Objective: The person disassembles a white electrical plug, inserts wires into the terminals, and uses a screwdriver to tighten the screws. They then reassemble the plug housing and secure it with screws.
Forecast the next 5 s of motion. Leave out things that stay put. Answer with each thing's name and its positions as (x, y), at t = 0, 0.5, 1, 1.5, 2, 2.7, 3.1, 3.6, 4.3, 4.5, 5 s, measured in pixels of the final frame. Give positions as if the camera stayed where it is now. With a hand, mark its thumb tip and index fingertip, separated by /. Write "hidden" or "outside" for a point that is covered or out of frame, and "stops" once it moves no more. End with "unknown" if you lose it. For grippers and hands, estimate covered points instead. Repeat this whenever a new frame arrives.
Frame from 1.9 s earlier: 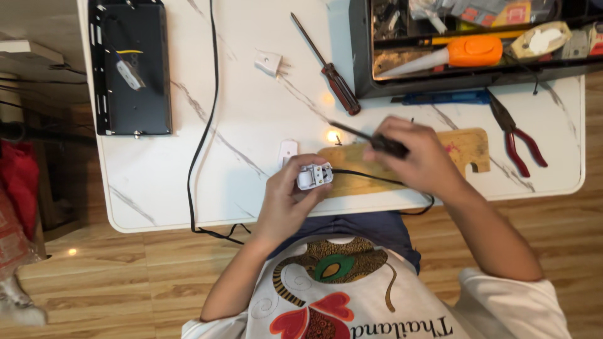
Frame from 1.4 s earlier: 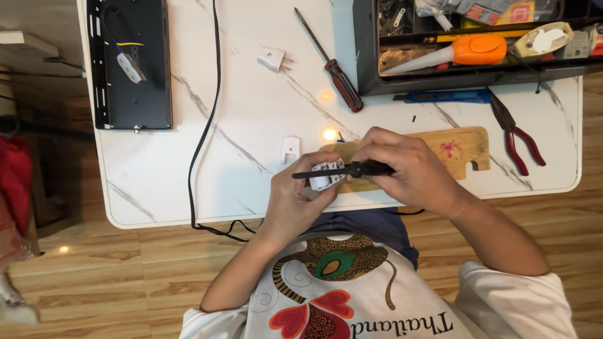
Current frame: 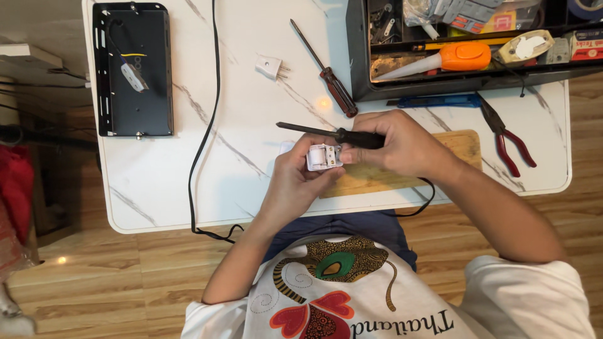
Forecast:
white plug body: (323, 157) (327, 156) (324, 152) (321, 151) (328, 145) (331, 140) (331, 139) (333, 136) (327, 141) stops
black-handled screwdriver: (339, 136) (331, 139) (332, 137) (335, 157) (346, 156) (347, 161) (356, 155) (365, 141) (406, 147) stops
black power cord: (432, 196) (431, 196) (433, 184) (388, 181) (383, 187) (361, 194) (379, 190) (369, 192) (353, 194) stops
left hand: (341, 170)/(334, 149) (342, 167)/(335, 151) (333, 164)/(334, 135) (333, 172)/(335, 145) (332, 158)/(344, 136) (337, 171)/(344, 96) (335, 167)/(341, 89) (337, 150)/(340, 117) (328, 152)/(332, 123) stops
right hand: (344, 161)/(352, 154) (346, 161)/(347, 146) (342, 159)/(343, 141) (353, 167)/(338, 147) (371, 152)/(351, 144) (361, 154)/(348, 146) (366, 153)/(353, 144) (353, 160)/(362, 142) (432, 155)/(413, 134) (432, 157)/(411, 136) (435, 147)/(415, 134)

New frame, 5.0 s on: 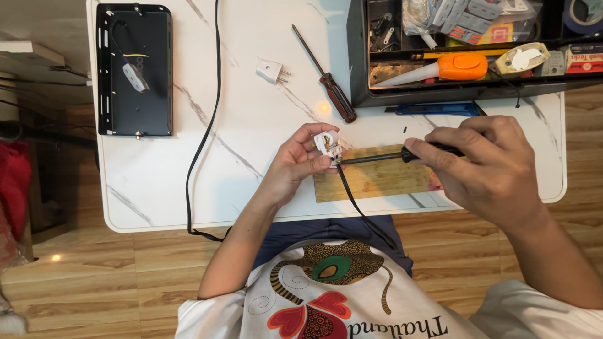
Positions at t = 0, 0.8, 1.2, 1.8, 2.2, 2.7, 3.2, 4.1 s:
right hand: (431, 156)/(412, 142) (435, 151)/(413, 139) (434, 152)/(413, 140) (429, 175)/(428, 149) (431, 158)/(439, 135) (430, 153)/(440, 124) (433, 163)/(440, 134) (435, 163)/(440, 150)

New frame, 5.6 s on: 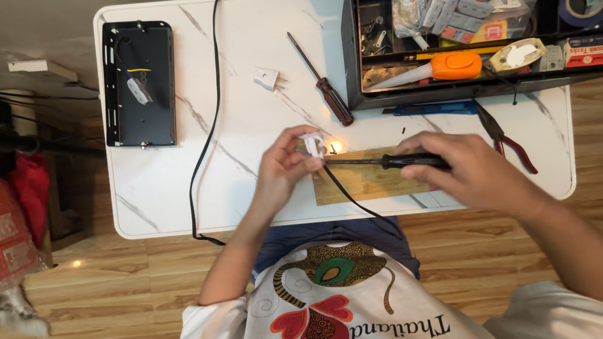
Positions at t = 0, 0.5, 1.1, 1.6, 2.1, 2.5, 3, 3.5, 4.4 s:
white plug body: (314, 146) (325, 148) (322, 146) (326, 151) (318, 151) (318, 148) (316, 154) (308, 150) (317, 153)
black-handled screwdriver: (386, 162) (394, 166) (392, 168) (392, 171) (385, 169) (389, 167) (358, 172) (389, 169) (391, 169)
black power cord: (351, 199) (353, 201) (348, 201) (347, 205) (337, 205) (355, 199) (338, 183) (353, 196) (357, 200)
left hand: (321, 161)/(316, 130) (331, 166)/(328, 134) (325, 162)/(324, 131) (331, 167)/(330, 135) (321, 162)/(325, 137) (322, 166)/(320, 132) (311, 164)/(319, 128) (311, 164)/(307, 130) (323, 170)/(320, 134)
right hand: (406, 172)/(403, 153) (398, 178)/(394, 162) (393, 185)/(394, 158) (398, 189)/(394, 165) (395, 184)/(390, 162) (390, 178)/(392, 161) (347, 196)/(347, 191) (396, 179)/(395, 158) (399, 186)/(403, 163)

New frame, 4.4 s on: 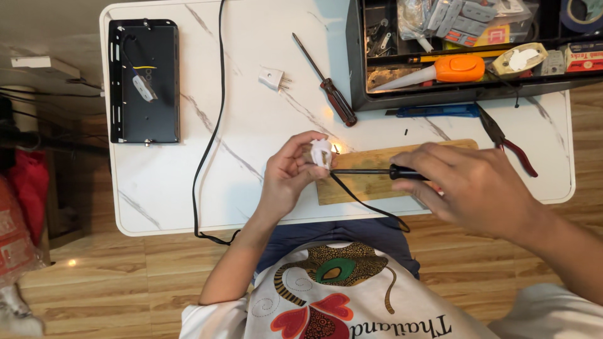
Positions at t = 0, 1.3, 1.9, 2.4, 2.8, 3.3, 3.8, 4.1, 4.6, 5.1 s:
white plug body: (320, 154) (321, 162) (328, 169) (252, 178) (258, 183) (261, 178) (294, 167) (307, 169) (315, 190) (312, 203)
black-handled screwdriver: (394, 171) (399, 171) (398, 178) (378, 135) stops
white plug cover: hidden hidden (289, 160) (289, 160) (289, 160) (281, 161) (303, 172) (312, 170) (317, 188) (318, 200)
black power cord: (359, 202) (363, 205) (364, 207) (314, 211) (310, 224) (317, 208) (337, 175) (344, 177) (349, 199) (360, 224)
wooden board: (384, 180) (384, 180) (384, 180) (384, 180) (384, 180) (384, 180) (384, 180) (384, 180) (384, 180) (412, 174)
left hand: (325, 172)/(323, 136) (324, 174)/(323, 141) (328, 186)/(332, 153) (254, 192)/(243, 150) (252, 194)/(255, 156) (259, 189)/(255, 156) (296, 179)/(279, 150) (313, 180)/(300, 149) (317, 199)/(323, 171) (309, 210)/(314, 192)
right hand: (401, 188)/(405, 165) (423, 175)/(404, 156) (402, 192)/(402, 169) (381, 143)/(383, 127) (345, 152)/(341, 136) (291, 171)/(285, 153) (310, 183)/(310, 158) (317, 183)/(319, 158) (319, 199)/(323, 179) (397, 207)/(421, 156)

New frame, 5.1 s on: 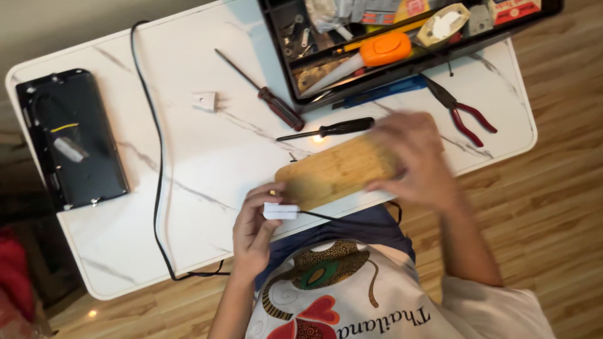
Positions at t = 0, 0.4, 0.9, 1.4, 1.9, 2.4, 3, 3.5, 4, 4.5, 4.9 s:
white plug body: (280, 211) (292, 195) (321, 182) (330, 181) (301, 170) (270, 166) (259, 188) (265, 187) (265, 184) (264, 169) (267, 169)
white plug cover: (282, 208) (297, 191) (321, 180) (329, 181) (301, 173) (269, 168) (260, 188) (267, 188) (267, 184) (263, 170) (265, 170)
black power cord: (332, 218) (342, 207) (212, 270) (342, 204) (334, 200) (325, 184) (315, 190) (322, 188) (321, 183) (381, 200) (383, 200)
wooden board: (356, 164) (348, 173) (316, 182) stops
left hand: (279, 218)/(278, 200) (291, 206)/(291, 181) (322, 195)/(301, 167) (327, 194)/(313, 179) (294, 171)/(284, 160) (263, 169)/(265, 144) (259, 195)/(253, 170) (269, 199)/(259, 173) (268, 196)/(258, 171) (277, 178)/(265, 155) (282, 176)/(269, 150)
right hand: (363, 192)/(371, 137) (367, 206)/(377, 147) (337, 188)/(338, 170) (340, 186)/(340, 169) (317, 179)/(315, 170) (307, 155)/(302, 156) (306, 150)/(284, 145) (301, 154)/(283, 150) (290, 153)/(282, 141) (281, 182)/(273, 170) (283, 173)/(269, 160)

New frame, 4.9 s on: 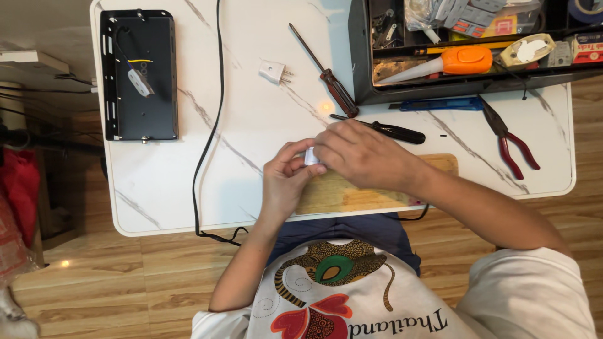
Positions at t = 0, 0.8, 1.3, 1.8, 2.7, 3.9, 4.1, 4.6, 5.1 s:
white plug body: (312, 156) (334, 213) (341, 171) (349, 169) (331, 165) (355, 156) (358, 157) (357, 158) (348, 157)
black-handled screwdriver: (377, 127) (377, 127) (377, 127) (377, 127) (390, 125) (426, 202) (432, 205) (427, 208) (419, 205)
white plug cover: (313, 156) (338, 210) (343, 172) (351, 171) (337, 166) (358, 159) (361, 159) (360, 160) (351, 158)
black power cord: (422, 214) (381, 196) (240, 229) (447, 197) (391, 172) (412, 158) (416, 158) (415, 157) (405, 156)
small dark screw: hidden (336, 213) hidden hidden (336, 168) (362, 162) hidden hidden hidden
left hand: (324, 167)/(318, 139) (335, 221)/(323, 226) (339, 181)/(342, 159) (340, 175)/(344, 158) (325, 165)/(326, 151) (353, 167)/(340, 157) (357, 169)/(341, 160) (358, 170)/(341, 161) (352, 166)/(334, 158)
right hand: (331, 163)/(322, 148) (383, 174)/(372, 174) (359, 185)/(359, 177) (362, 181)/(366, 172) (398, 140)/(404, 122) (438, 214)/(446, 201) (438, 215)/(448, 201) (426, 228)/(444, 207) (421, 236)/(444, 218)

